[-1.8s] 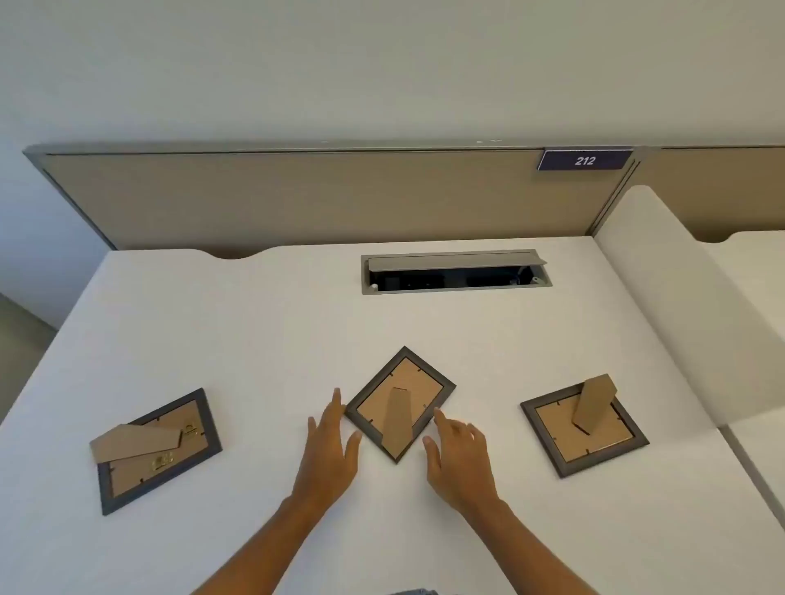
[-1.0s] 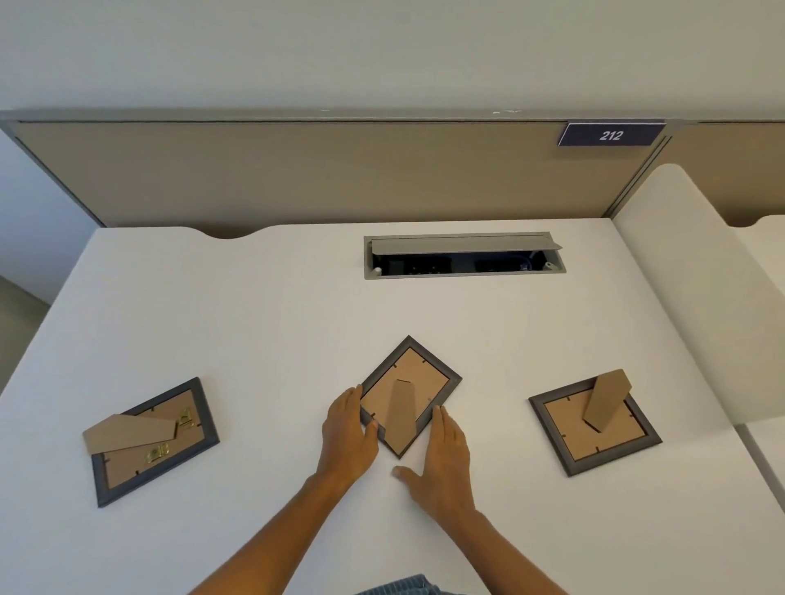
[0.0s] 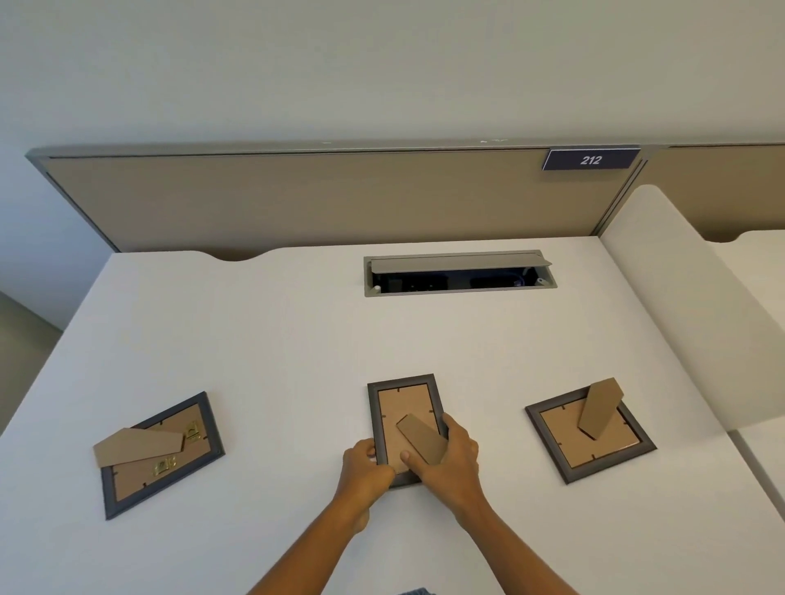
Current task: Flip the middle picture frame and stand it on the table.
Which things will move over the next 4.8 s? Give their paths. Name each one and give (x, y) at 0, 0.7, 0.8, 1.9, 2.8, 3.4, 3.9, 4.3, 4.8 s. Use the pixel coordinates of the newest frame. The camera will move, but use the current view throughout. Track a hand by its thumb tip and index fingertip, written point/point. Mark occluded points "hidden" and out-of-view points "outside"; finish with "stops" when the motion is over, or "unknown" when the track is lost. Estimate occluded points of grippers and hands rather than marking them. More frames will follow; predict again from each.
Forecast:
brown picture frame with donut print: (408, 429) (416, 410) (428, 401) (423, 432) (448, 465) (448, 446) (445, 445) (447, 447) (459, 448)
left hand: (394, 479)/(378, 442) (443, 456)/(423, 432) (456, 455)/(435, 424) (383, 445)/(379, 424) (402, 463)/(408, 440) (405, 441)/(409, 422) (403, 439)/(406, 421) (411, 439)/(406, 419) (425, 403)/(406, 364)
right hand: (398, 451)/(445, 412) (414, 414)/(406, 417) (433, 410)/(410, 431) (476, 411)/(432, 411) (513, 422)/(457, 435) (510, 411)/(457, 423) (504, 415)/(458, 428) (503, 420)/(460, 426) (544, 427)/(518, 423)

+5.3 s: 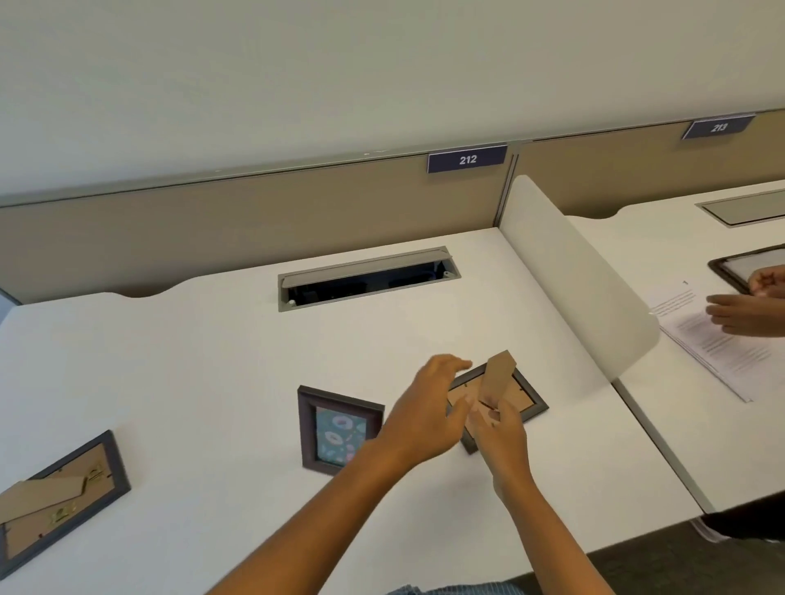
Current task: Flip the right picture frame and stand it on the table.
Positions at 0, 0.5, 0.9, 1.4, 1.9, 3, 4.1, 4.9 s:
black picture frame with birthday print: (497, 404) (497, 404) (480, 398) (480, 403) (496, 383) (493, 403) (490, 393) (488, 388)
left hand: (468, 396)/(468, 364) (438, 405)/(420, 374) (435, 419)/(427, 386) (438, 431)/(437, 394) (467, 374)/(464, 370) (453, 332)/(456, 332) (466, 351)/(470, 342) (453, 360)/(446, 344)
right hand: (472, 399)/(485, 390) (473, 422)/(490, 411) (473, 427)/(497, 417) (475, 447)/(496, 415) (511, 394)/(517, 382) (561, 357)/(505, 373) (547, 355)/(498, 375) (540, 364)/(500, 371)

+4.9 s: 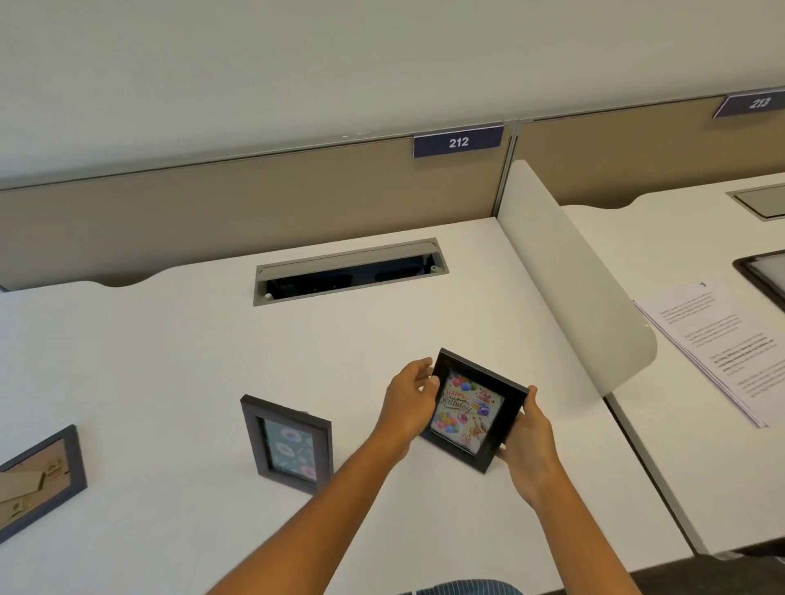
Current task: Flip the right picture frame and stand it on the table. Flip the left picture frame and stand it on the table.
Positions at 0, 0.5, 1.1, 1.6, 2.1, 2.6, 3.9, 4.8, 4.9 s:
black picture frame with flower pot print: (32, 482) (32, 482) (32, 482) (32, 482) (32, 482) (32, 488) outside (49, 502) (60, 497)
left hand: (432, 376)/(428, 358) (428, 342)/(400, 300) (192, 330)/(156, 284) (5, 422)/outside outside (11, 529)/outside outside outside outside/(6, 507)
right hand: (529, 386)/(487, 389) (542, 352)/(543, 334) (322, 314)/(347, 267) (87, 376)/(117, 323) (11, 482)/(30, 434) (40, 527)/(45, 434) outside (60, 443)/(34, 482) (68, 438)/(40, 476)

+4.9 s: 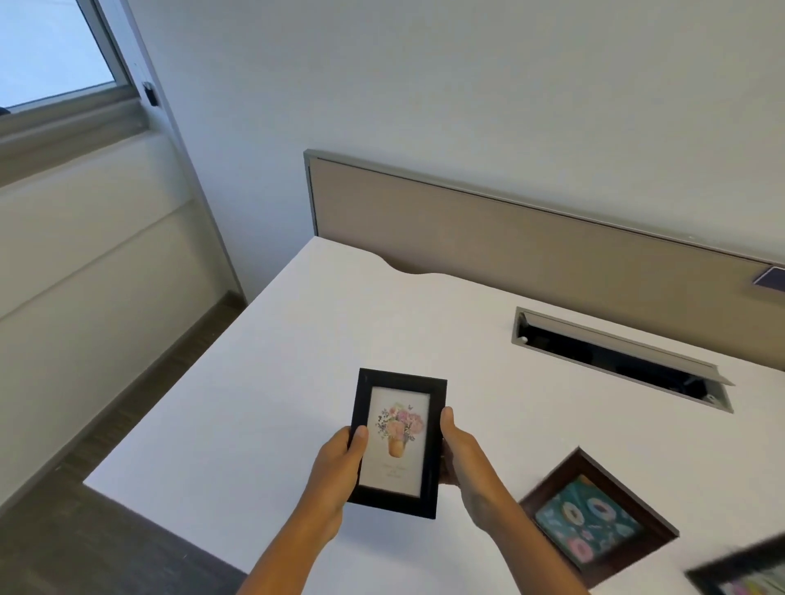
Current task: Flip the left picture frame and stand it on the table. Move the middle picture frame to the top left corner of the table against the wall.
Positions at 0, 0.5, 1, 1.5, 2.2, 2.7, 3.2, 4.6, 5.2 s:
black picture frame with flower pot print: (397, 443) (438, 450) (458, 463) stops
left hand: (362, 427)/(374, 430) (409, 431)/(419, 432) (430, 439)/(439, 424) (429, 433)/(437, 418) (417, 441)/(423, 426) (416, 438)/(418, 423) (412, 507)/(422, 488) (561, 468)/(569, 461) (562, 468)/(570, 471)
right hand: (445, 407)/(404, 421) (511, 405)/(452, 419) (514, 429)/(476, 436) (502, 434)/(474, 438) (517, 441)/(476, 444) (512, 446)/(477, 448) (533, 508)/(530, 493) (678, 527)/(622, 507) (674, 530)/(613, 515)

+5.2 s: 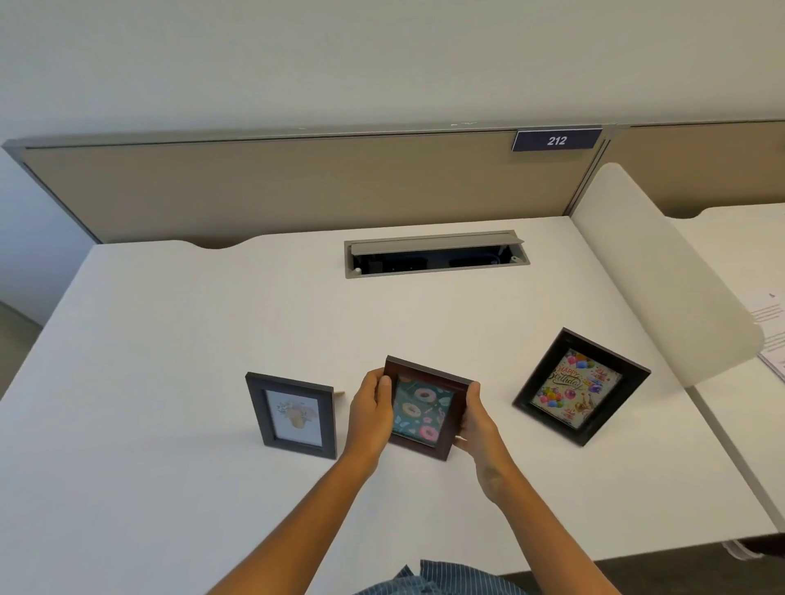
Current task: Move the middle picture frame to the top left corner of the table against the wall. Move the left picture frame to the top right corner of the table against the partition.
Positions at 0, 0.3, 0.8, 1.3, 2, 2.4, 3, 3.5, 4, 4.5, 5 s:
brown picture frame with donut print: (422, 409) (427, 411) (435, 322) (308, 242) (105, 254) (87, 243) (95, 249) stops
left hand: (382, 376)/(393, 374) (386, 379)/(398, 379) (390, 298)/(403, 296) (251, 214)/(264, 213) (40, 239)/(56, 245) (29, 232)/(40, 236) (38, 236)/(46, 239) (60, 251)/(25, 249) (165, 322)/(157, 311) (232, 365)/(255, 366) (244, 394)/(266, 408)
right hand: (471, 382)/(437, 391) (478, 378)/(441, 388) (496, 279)/(453, 292) (357, 179)/(324, 209) (114, 196)/(110, 233) (89, 190)/(92, 226) (102, 199)/(102, 233) (161, 229)/(171, 238) (255, 275)/(261, 265) (330, 332)/(323, 341) (347, 369)/(319, 395)

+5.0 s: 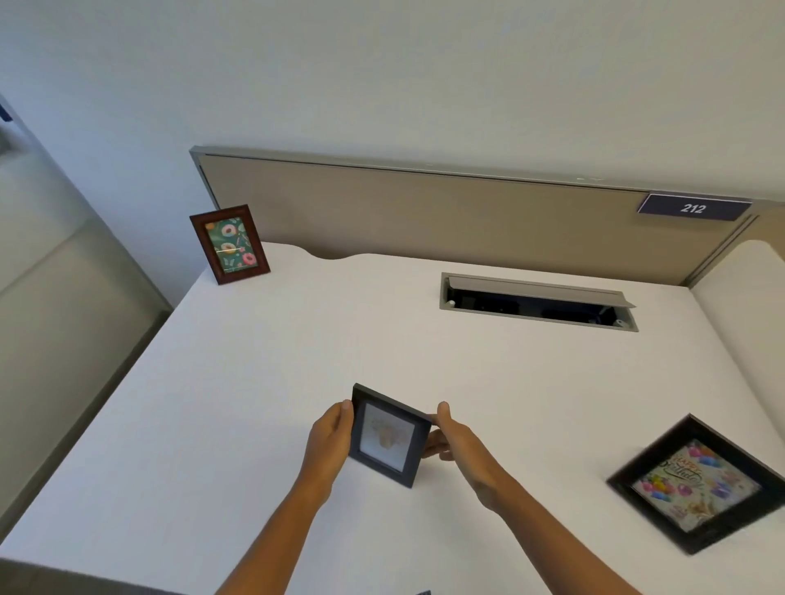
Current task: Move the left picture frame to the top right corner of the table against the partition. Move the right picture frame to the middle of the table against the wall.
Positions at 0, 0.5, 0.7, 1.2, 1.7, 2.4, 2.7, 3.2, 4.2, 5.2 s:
black picture frame with flower pot print: (388, 436) (390, 436) (390, 435) (424, 415) (568, 342) (698, 312) (692, 311) (691, 311) (704, 307) (704, 307)
left hand: (347, 403)/(363, 421) (348, 406)/(360, 424) (348, 407)/(360, 425) (387, 381)/(398, 398) (541, 304)/(550, 318) (675, 278)/(669, 299) (675, 282)/(678, 293) (676, 277)/(674, 284) (651, 408)/(655, 421) (660, 447)/(665, 441)
right hand: (446, 403)/(412, 421) (437, 406)/(399, 422) (435, 405)/(398, 419) (473, 381)/(443, 395) (649, 302)/(618, 301) (769, 275)/(750, 284) (754, 278)/(736, 284) (754, 280)/(719, 289) outside/(724, 434) outside/(714, 489)

